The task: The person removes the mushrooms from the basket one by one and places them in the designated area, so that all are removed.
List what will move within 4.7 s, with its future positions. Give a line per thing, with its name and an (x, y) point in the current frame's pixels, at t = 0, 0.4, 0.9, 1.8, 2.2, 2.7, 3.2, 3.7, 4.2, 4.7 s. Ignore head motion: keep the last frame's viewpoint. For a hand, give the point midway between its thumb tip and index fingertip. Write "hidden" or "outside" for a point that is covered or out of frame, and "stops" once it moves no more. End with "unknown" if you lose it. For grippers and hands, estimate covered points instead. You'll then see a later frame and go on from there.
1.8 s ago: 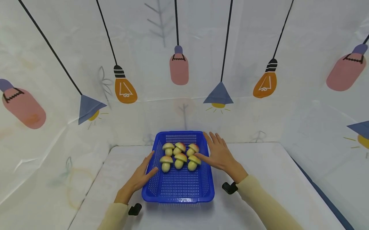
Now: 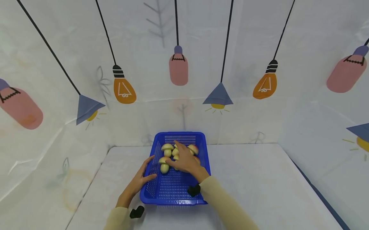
yellow toy mushroom with reddish cap: (165, 165) (165, 165) (165, 165) (164, 164) (165, 165) (165, 166) (165, 164) (166, 161) (167, 158) (171, 156)
right hand: (170, 151) (168, 154) (163, 160) (165, 164) (165, 163) (165, 164) (166, 162) (168, 158) (171, 155) (174, 153)

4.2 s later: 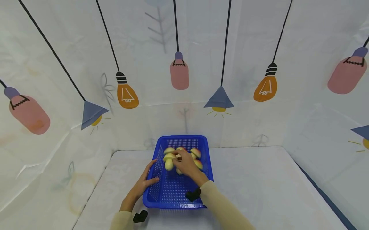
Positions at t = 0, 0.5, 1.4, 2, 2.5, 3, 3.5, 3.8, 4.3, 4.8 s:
yellow toy mushroom with reddish cap: (170, 161) (173, 159) (182, 158) (190, 158) (197, 155) (205, 153) (212, 155) (216, 156) (221, 162) (221, 169)
right hand: (173, 158) (176, 155) (186, 156) (195, 155) (202, 153) (210, 151) (217, 153) (222, 154) (226, 160) (226, 167)

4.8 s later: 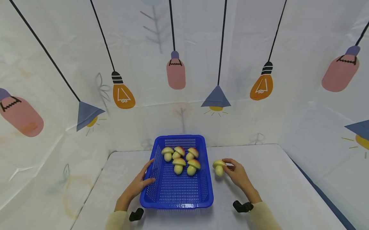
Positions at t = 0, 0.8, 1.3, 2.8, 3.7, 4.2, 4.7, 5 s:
right hand: (224, 165) (226, 168) (225, 170) (225, 164) (219, 156) (213, 153) (207, 150) (202, 149)

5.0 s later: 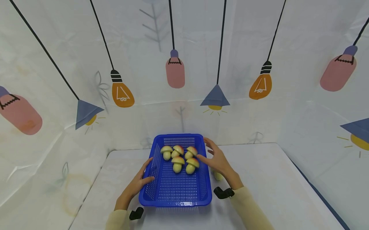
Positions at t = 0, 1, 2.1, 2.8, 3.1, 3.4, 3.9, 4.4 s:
yellow toy mushroom with reddish cap: (178, 165) (178, 165) (178, 165) (176, 165) (175, 168) (175, 172) (172, 172) (172, 174)
right hand: (201, 148) (185, 150) (175, 155) (171, 160) (170, 163) (169, 166) (170, 169) (169, 173)

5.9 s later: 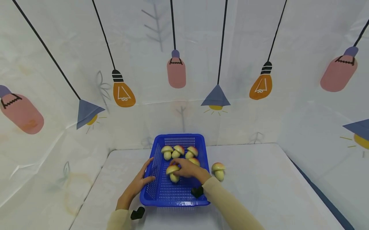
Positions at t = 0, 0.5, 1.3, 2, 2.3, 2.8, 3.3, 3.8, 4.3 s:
yellow toy mushroom with reddish cap: (174, 173) (174, 169) (183, 163) (194, 163) (197, 164) (202, 164) (210, 164) (217, 162) (224, 162)
right hand: (172, 173) (173, 168) (183, 160) (195, 161) (198, 162) (205, 162) (213, 161) (222, 160) (228, 160)

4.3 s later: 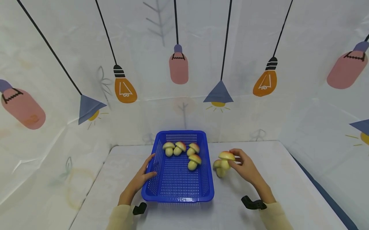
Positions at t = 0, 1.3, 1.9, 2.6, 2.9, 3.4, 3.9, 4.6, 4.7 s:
yellow toy mushroom with reddish cap: (226, 160) (235, 164) (236, 165) (236, 167) stops
right hand: (230, 158) (240, 162) (241, 163) (240, 165) stops

